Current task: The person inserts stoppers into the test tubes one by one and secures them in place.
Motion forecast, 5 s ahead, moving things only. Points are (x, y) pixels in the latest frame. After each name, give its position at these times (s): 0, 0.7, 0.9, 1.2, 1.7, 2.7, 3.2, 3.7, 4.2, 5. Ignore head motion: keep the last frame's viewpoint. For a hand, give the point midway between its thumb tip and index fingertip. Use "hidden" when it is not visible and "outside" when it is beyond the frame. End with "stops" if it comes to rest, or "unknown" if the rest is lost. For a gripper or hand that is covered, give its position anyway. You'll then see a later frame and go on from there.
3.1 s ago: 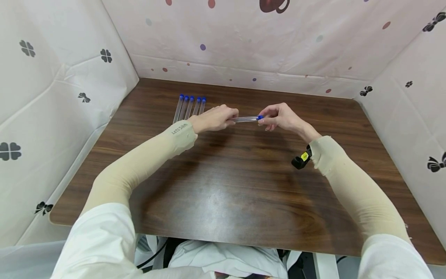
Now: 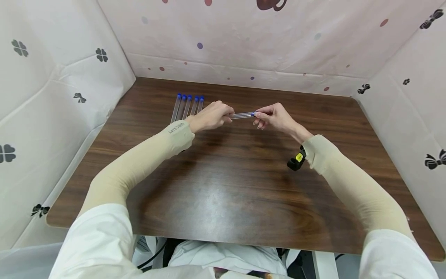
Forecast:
left hand: (232, 120) (234, 120) (234, 120) (235, 120) (234, 120) (236, 115) (237, 115) (235, 115) (236, 116) (239, 113)

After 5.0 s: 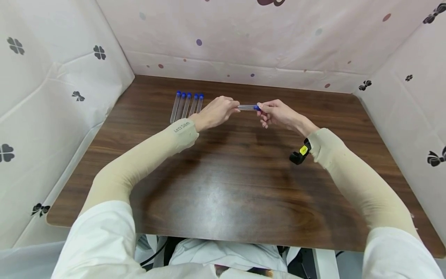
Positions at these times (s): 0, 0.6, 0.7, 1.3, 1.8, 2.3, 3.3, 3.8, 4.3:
clear test tube: (236, 107) (235, 107) (235, 107) (235, 104) (221, 97) (210, 104) (205, 112) stops
blue stopper: (256, 108) (256, 107) (256, 106) (254, 97) (233, 82) (217, 87) (209, 95) hidden hidden
left hand: (239, 111) (239, 110) (239, 111) (236, 105) (224, 95) (210, 101) (206, 104) (206, 104) (210, 105)

